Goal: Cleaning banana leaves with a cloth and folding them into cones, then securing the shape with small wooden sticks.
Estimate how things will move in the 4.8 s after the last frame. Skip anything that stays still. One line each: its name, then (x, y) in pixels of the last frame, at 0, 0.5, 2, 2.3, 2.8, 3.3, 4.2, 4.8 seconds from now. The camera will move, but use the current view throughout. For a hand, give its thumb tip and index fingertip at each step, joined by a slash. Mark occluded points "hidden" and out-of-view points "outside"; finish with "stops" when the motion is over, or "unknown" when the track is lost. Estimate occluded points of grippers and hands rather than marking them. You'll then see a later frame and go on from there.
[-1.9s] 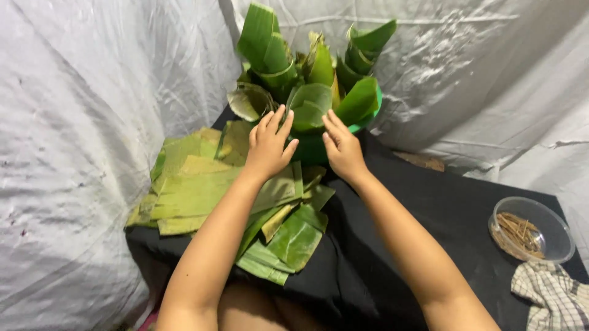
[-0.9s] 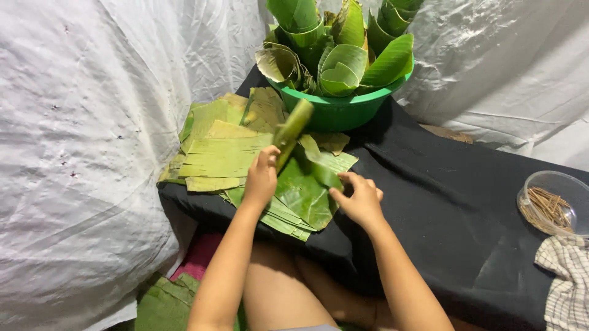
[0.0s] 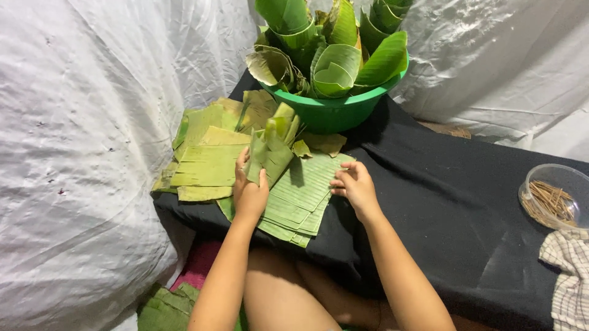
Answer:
bunch of banana leaf scraps: (273, 149) (285, 156) (279, 180) stops
large trimmed banana leaf: (304, 188) (309, 184) (454, 248) stops
checkered cloth: (568, 274) (568, 274) (568, 274) (567, 267) (390, 207) (459, 229) (416, 218) (439, 230)
left hand: (261, 171)/(246, 147) (266, 189)/(280, 178) (360, 248)/(365, 226) (361, 252)/(362, 236) (359, 253)/(359, 241) (354, 251)/(353, 239) (357, 255)/(355, 237) (359, 247)/(358, 231)
right hand: (339, 173)/(342, 165) (330, 183)/(329, 175) (526, 271)/(527, 253) (546, 273)/(543, 258) (392, 209)/(389, 199) (459, 217)/(471, 217) (399, 212)/(407, 196) (439, 216)/(443, 217)

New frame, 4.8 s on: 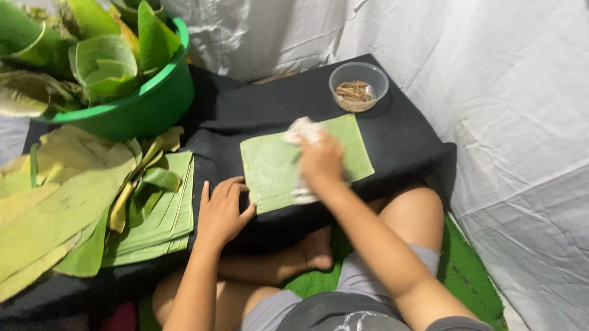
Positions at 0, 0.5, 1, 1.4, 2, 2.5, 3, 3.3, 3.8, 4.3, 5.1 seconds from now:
large trimmed banana leaf: (303, 164) (303, 164) (303, 164) (303, 164) (303, 164) (303, 164) (303, 164) (303, 164) (305, 148) (315, 151) (307, 157)
checkered cloth: (306, 152) (260, 185) (369, 161) (256, 172) (347, 143) (265, 160) (333, 141) (383, 137) (395, 123) (395, 123) (400, 129)
left hand: (252, 204)/(246, 192) (241, 201)/(241, 196) (250, 202)/(246, 193) (253, 208)/(231, 178) (253, 208)/(245, 185) (254, 215)/(244, 190) (253, 216)/(243, 191) (256, 216)/(247, 193) (251, 190)/(254, 182) (221, 137)/(233, 133) (259, 204)/(250, 180)
right hand: (300, 141)/(305, 140) (249, 187)/(240, 177) (363, 158)/(354, 154) (246, 192)/(239, 178) (333, 152)/(326, 142) (256, 168)/(252, 150) (324, 153)/(318, 136) (382, 143)/(370, 131) (365, 181)/(357, 165) (369, 98)/(371, 94) (402, 140)/(396, 131)

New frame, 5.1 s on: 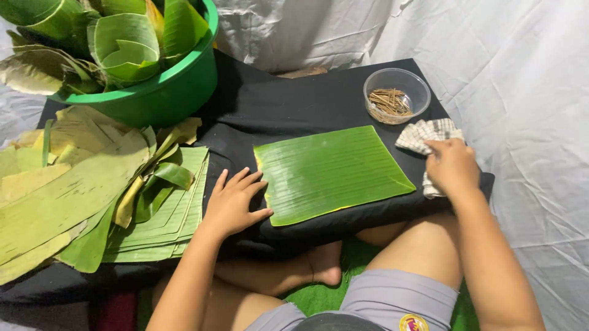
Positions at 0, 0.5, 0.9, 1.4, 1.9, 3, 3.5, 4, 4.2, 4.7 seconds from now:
large trimmed banana leaf: (330, 174) (330, 174) (330, 174) (330, 174) (330, 174) (323, 175) (317, 194) (317, 185) (323, 181) (331, 182)
checkered cloth: (433, 147) (278, 158) (332, 143) (292, 179) (375, 169) (438, 164) stops
left hand: (270, 212)/(263, 184) (267, 217)/(261, 191) (264, 220)/(259, 196) (267, 213)/(261, 189) (267, 217)/(261, 190) (238, 156)/(240, 150) (275, 203)/(244, 164) (269, 194)/(240, 162) (276, 181)/(243, 147) (307, 216)/(298, 159)
right hand: (433, 158)/(427, 148) (296, 163)/(295, 147) (335, 152)/(335, 139) (278, 189)/(276, 175) (362, 176)/(355, 160) (392, 114)/(396, 102) (362, 138)/(362, 135) (342, 190)/(344, 187) (338, 208)/(338, 202) (351, 211)/(361, 215)

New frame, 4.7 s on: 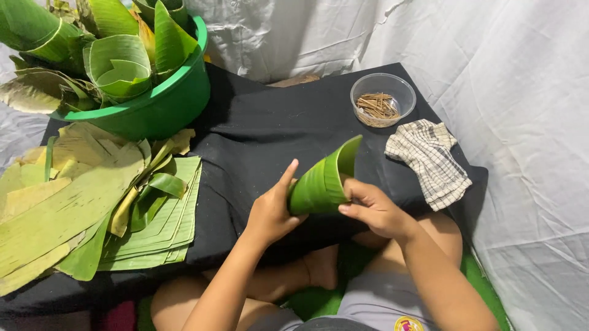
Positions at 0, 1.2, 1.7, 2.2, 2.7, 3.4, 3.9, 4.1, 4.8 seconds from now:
large trimmed banana leaf: (322, 182) (305, 189) (305, 191) (320, 194) (331, 176) (347, 95) (343, 97) (343, 96) (336, 88)
small wooden stick: hidden hidden hidden hidden hidden hidden hidden (383, 110) (357, 108)
left hand: (302, 217)/(291, 161) (315, 194)/(310, 182) (319, 232)/(304, 192) (303, 223)/(320, 210) (305, 198)/(327, 199) (334, 112)/(354, 125) (332, 115)/(352, 125) (334, 114)/(352, 123) (327, 111)/(345, 117)
right hand: (341, 208)/(351, 211) (301, 234)/(296, 214) (304, 222)/(306, 217) (338, 159)/(327, 166) (333, 187)/(337, 146) (381, 127)/(380, 123) (383, 117)/(376, 109) (389, 116)/(380, 108) (367, 104)/(374, 98)

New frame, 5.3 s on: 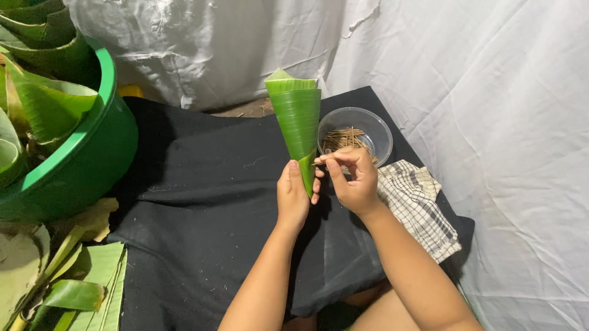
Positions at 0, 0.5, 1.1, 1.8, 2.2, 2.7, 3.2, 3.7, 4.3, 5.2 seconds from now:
large trimmed banana leaf: (297, 124) (306, 120) (310, 117) (313, 122) (296, 110) (282, 108) (231, 162) (244, 162) (243, 170) (229, 144)
small wooden stick: (316, 163) (321, 163) (321, 162) (314, 167) (303, 161) hidden hidden hidden (297, 172) hidden
left hand: (289, 158)/(313, 162) (291, 158)/(313, 157) (298, 156)/(315, 152) (319, 169)/(318, 160) (294, 162)/(310, 168) (307, 164)/(305, 172) (257, 164)/(256, 143) (234, 162)/(242, 154) (224, 166)/(239, 152) (263, 160)/(206, 151)
right hand: (329, 159)/(337, 156) (329, 161)/(332, 157) (332, 154)/(329, 152) (326, 161)/(325, 156) (308, 181)/(314, 140) (313, 180)/(311, 154) (318, 176)/(318, 151) (316, 179)/(320, 167) (305, 189)/(306, 172) (311, 185)/(307, 163)

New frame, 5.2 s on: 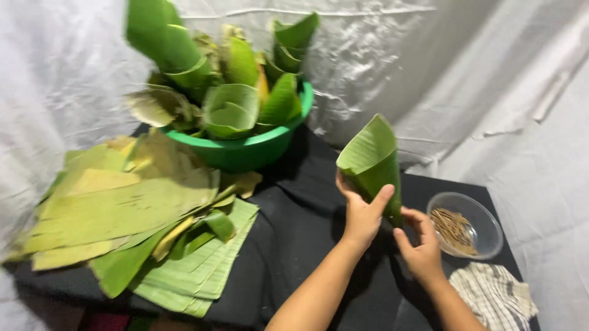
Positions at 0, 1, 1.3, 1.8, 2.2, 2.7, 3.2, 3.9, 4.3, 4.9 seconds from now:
large trimmed banana leaf: (375, 170) (237, 50) (251, 88) (244, 98) stops
checkered cloth: (492, 296) (492, 296) (492, 296) (492, 296) (492, 296) (492, 296) (492, 296) (492, 296) (480, 292) (317, 251)
small banana leaf piece: hidden hidden hidden hidden (242, 233) (242, 233) (245, 199) (337, 260) (354, 274) (354, 274)
left hand: (388, 192)/(342, 168) (251, 89)/(221, 33) (244, 122)/(234, 76) (236, 158)/(237, 126) (221, 233)/(226, 222) (222, 239)/(218, 218) (235, 232)/(235, 225) (295, 264)/(297, 262) (314, 293)/(306, 255) (307, 294)/(296, 257)
right hand: (399, 233)/(403, 214) (266, 102)/(304, 52) (265, 125)/(279, 85) (266, 146)/(285, 103) (262, 206)/(265, 186) (261, 209)/(259, 200) (247, 216)/(245, 211) (381, 264)/(389, 241) (458, 289)/(472, 276) (304, 253)/(300, 234)

